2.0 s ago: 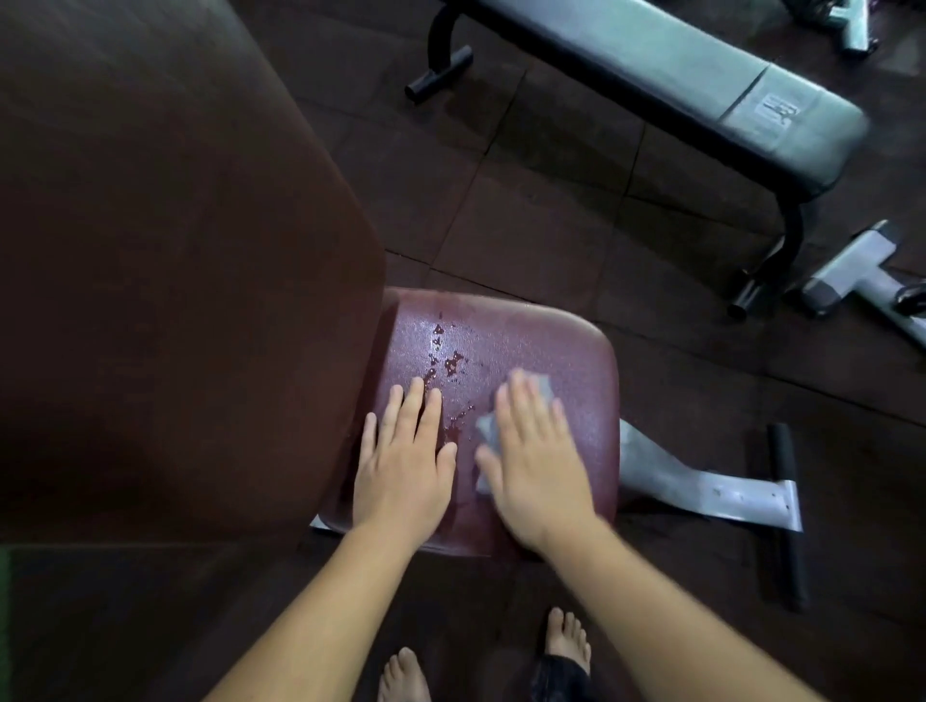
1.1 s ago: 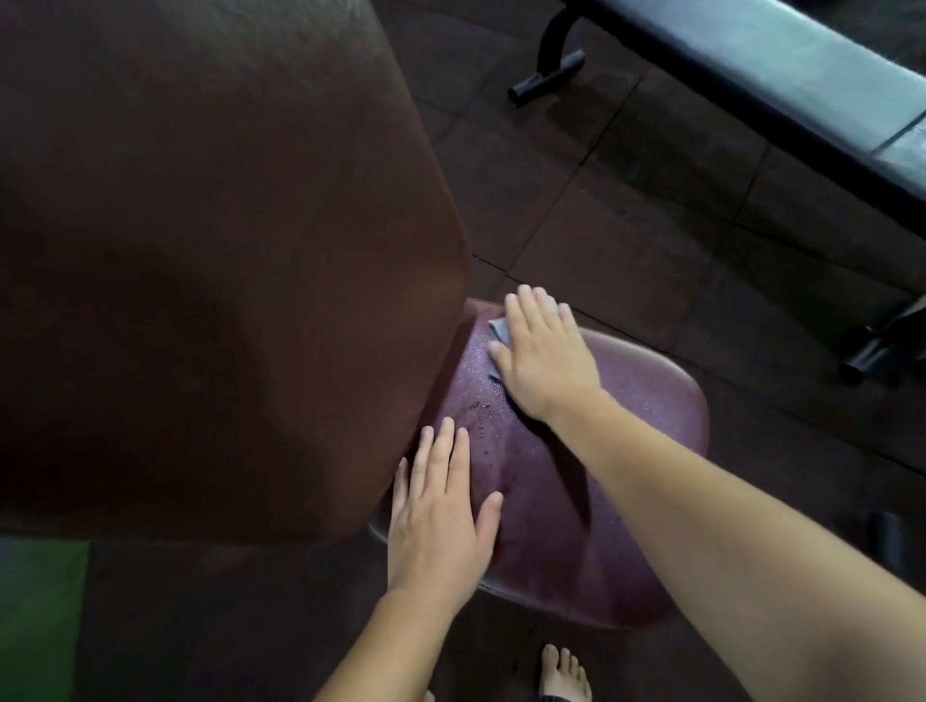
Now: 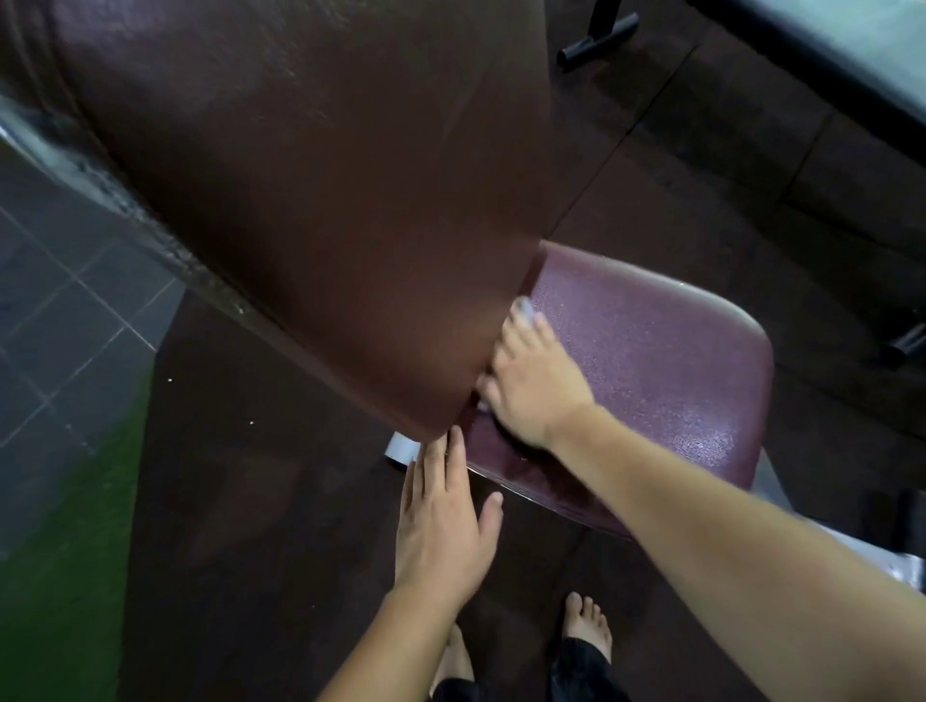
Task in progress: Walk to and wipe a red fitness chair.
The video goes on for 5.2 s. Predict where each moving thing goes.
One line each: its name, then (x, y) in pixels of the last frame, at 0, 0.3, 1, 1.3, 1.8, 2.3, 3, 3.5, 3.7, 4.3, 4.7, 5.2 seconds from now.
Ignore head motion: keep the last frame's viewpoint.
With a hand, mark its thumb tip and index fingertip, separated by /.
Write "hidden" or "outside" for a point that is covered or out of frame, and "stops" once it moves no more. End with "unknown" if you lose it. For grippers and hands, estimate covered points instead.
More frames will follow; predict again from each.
gray cleaning cloth: (518, 355) (538, 382) (559, 390) (664, 450) (712, 400) (651, 324) (543, 321) (531, 385) (521, 367) (550, 403) (679, 412) (656, 337)
left hand: (495, 488)/(448, 423) (483, 486)/(436, 423) (515, 455)/(485, 399) (561, 434)/(535, 377) (583, 392)/(560, 343) (576, 390)/(556, 344) (547, 419)/(521, 372) (509, 452)/(464, 406) (494, 456)/(449, 413) (541, 434)/(503, 381) (573, 410)/(538, 361) (567, 415)/(531, 364)
right hand: (477, 388)/(493, 342) (524, 407)/(520, 352) (528, 418)/(547, 364) (644, 452)/(659, 398) (691, 364)/(722, 330) (638, 289)/(668, 259) (536, 332)/(534, 286) (516, 397)/(508, 346) (493, 361)/(508, 314) (519, 445)/(525, 384) (652, 391)/(687, 352) (616, 320)/(642, 280)

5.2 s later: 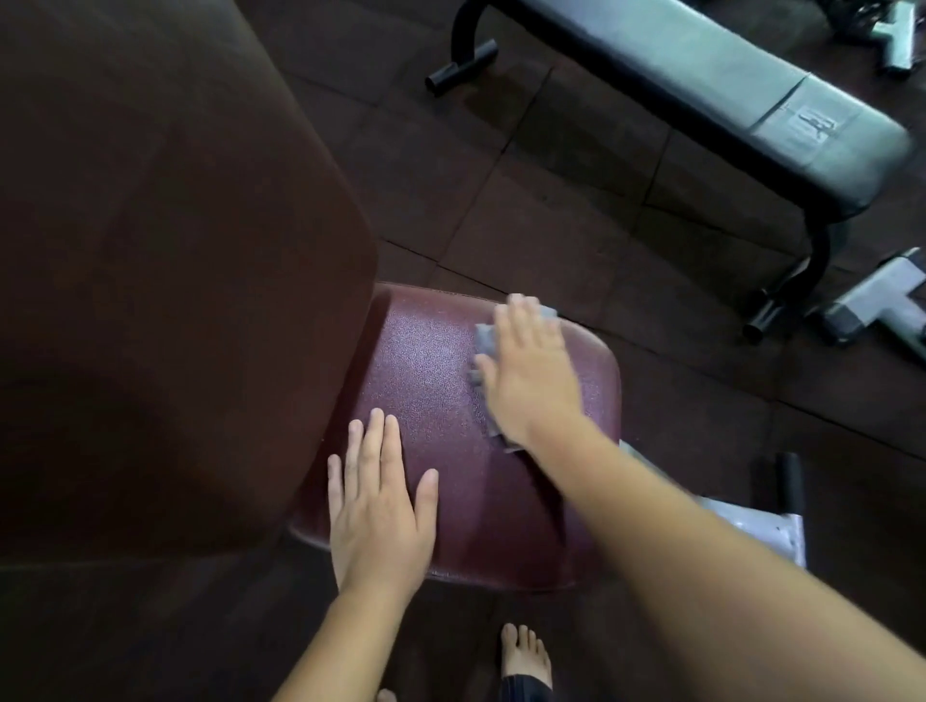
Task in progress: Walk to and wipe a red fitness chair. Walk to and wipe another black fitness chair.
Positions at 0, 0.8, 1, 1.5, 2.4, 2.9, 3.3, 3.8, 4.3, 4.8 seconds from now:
gray cleaning cloth: (509, 371) (461, 362) (436, 360) (480, 448) (483, 436) (511, 418) (732, 500) hidden hidden hidden
left hand: (424, 472)/(383, 421) (423, 483)/(348, 429) (424, 488)/(344, 431) (428, 491)/(362, 433) (465, 454)/(446, 448) (492, 352)/(509, 398) (669, 384)/(650, 438) unknown
right hand: (466, 360)/(489, 314) (445, 345)/(460, 300) (401, 359)/(422, 312) (447, 434)/(487, 388) (503, 423)/(510, 409) (457, 515)/(487, 359) (702, 534)/(744, 487) unknown

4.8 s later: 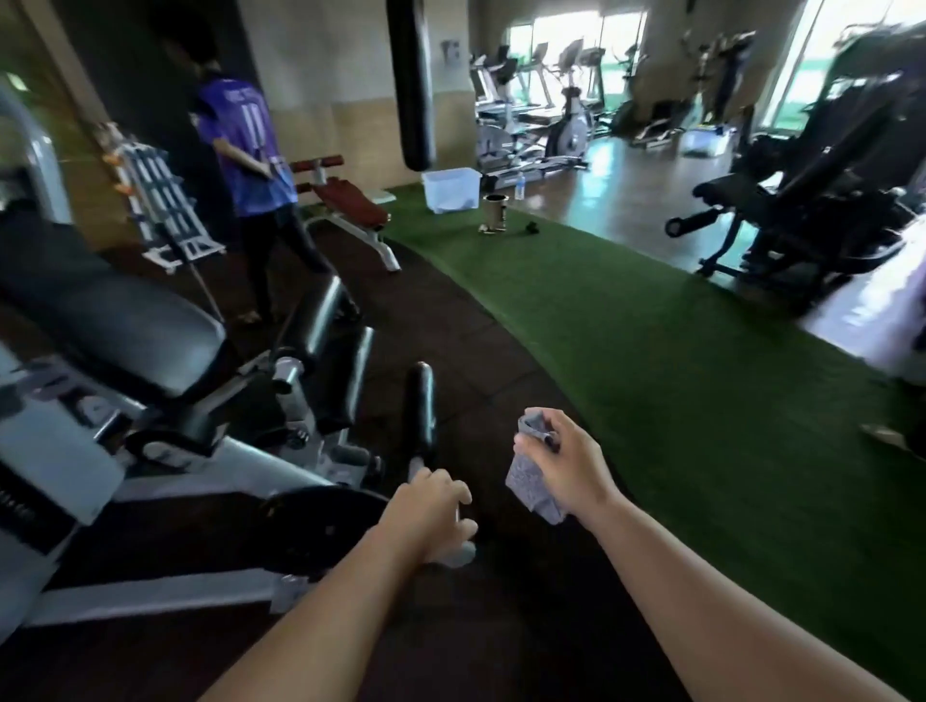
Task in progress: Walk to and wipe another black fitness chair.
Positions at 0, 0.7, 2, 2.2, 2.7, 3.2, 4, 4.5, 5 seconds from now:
gray cleaning cloth: (532, 470) (653, 306) (499, 191) (469, 185) (400, 178) (332, 192) (238, 247) (245, 295) (261, 352)
left hand: (482, 516)/(474, 494) (597, 347)/(592, 339) (478, 213)/(471, 212) (449, 206)/(443, 206) (391, 199)/(383, 201) (329, 213)/(319, 217) (250, 252)/(239, 260) (244, 283)/(243, 296) (266, 346)/(274, 340)
right hand: (525, 432)/(529, 415) (642, 284)/(645, 277) (488, 181)/(487, 181) (458, 176)/(457, 177) (391, 173)/(391, 174) (319, 189)/(316, 188) (230, 247)/(228, 249) (233, 300)/(242, 307) (251, 359)/(252, 361)

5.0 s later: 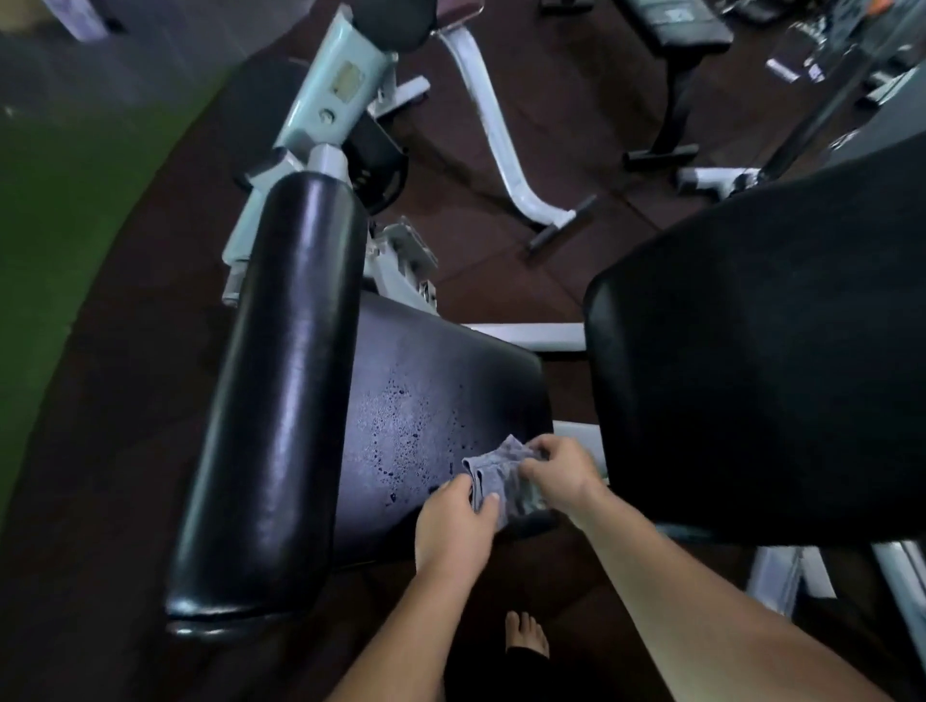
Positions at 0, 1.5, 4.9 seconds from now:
gray cleaning cloth: (502, 481) (437, 427) (387, 454)
left hand: (492, 493)/(474, 510) (333, 395)/(362, 370) (324, 358)/(358, 354)
right hand: (522, 465)/(519, 461) (424, 416)/(448, 384) (390, 449)/(419, 415)

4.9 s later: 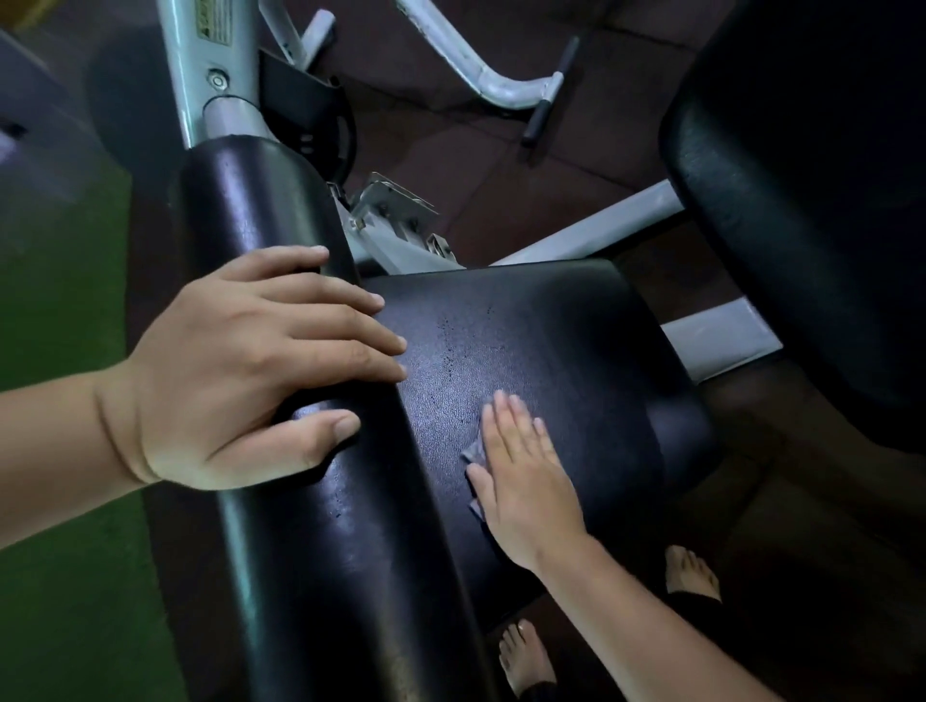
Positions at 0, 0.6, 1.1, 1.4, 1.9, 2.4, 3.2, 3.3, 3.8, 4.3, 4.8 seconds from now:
gray cleaning cloth: (489, 463) (469, 409) (442, 433) hidden hidden hidden (581, 460) (585, 460) (591, 471) (630, 412) outside
left hand: (351, 408)/(398, 373) (351, 409)/(396, 372) (351, 409)/(398, 369) (355, 405)/(398, 368) (355, 402)/(397, 371) (355, 400)/(398, 369) (353, 402)/(395, 371) (369, 402)/(396, 375) (563, 413)/(528, 370) (648, 519)/(599, 391) (785, 663)/outside
right hand: (490, 457)/(505, 398) (453, 403)/(447, 349) (402, 404)/(382, 360) (364, 369)/(360, 329) (407, 461)/(402, 409) (459, 519)/(469, 468) (576, 418)/(585, 371) (583, 423)/(584, 365) (598, 426)/(608, 424) (729, 389)/(735, 378) unknown

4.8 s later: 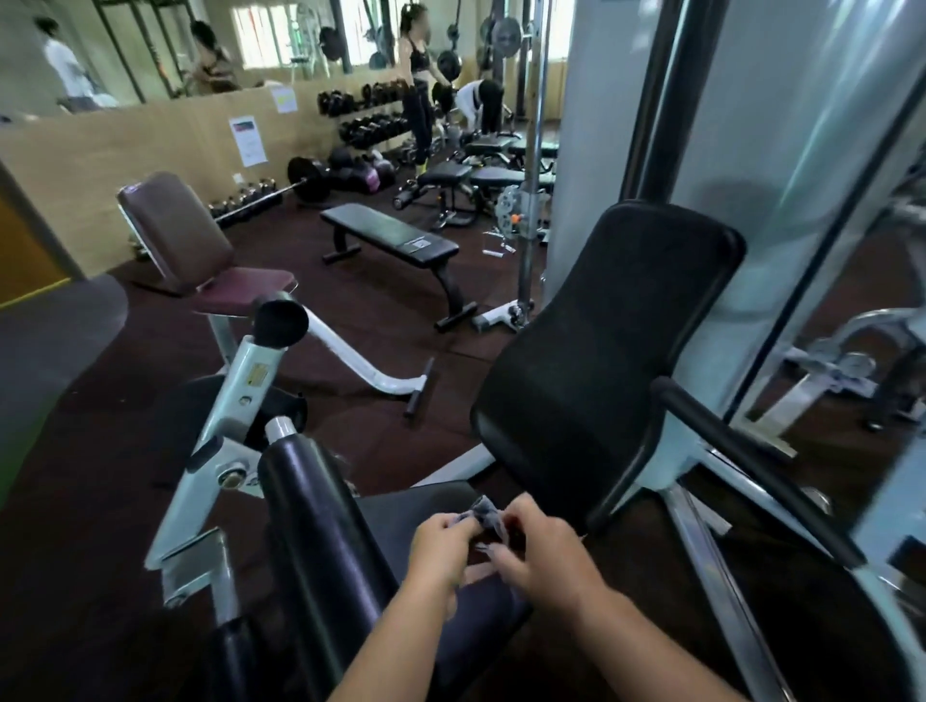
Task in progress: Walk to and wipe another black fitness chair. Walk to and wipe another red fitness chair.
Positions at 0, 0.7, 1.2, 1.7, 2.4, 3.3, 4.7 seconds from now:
gray cleaning cloth: (485, 524) (816, 637) outside hidden hidden outside outside
left hand: (478, 531)/(484, 531) (773, 607)/(760, 624) outside unknown
right hand: (491, 553)/(506, 533) (830, 626)/(811, 604) outside unknown

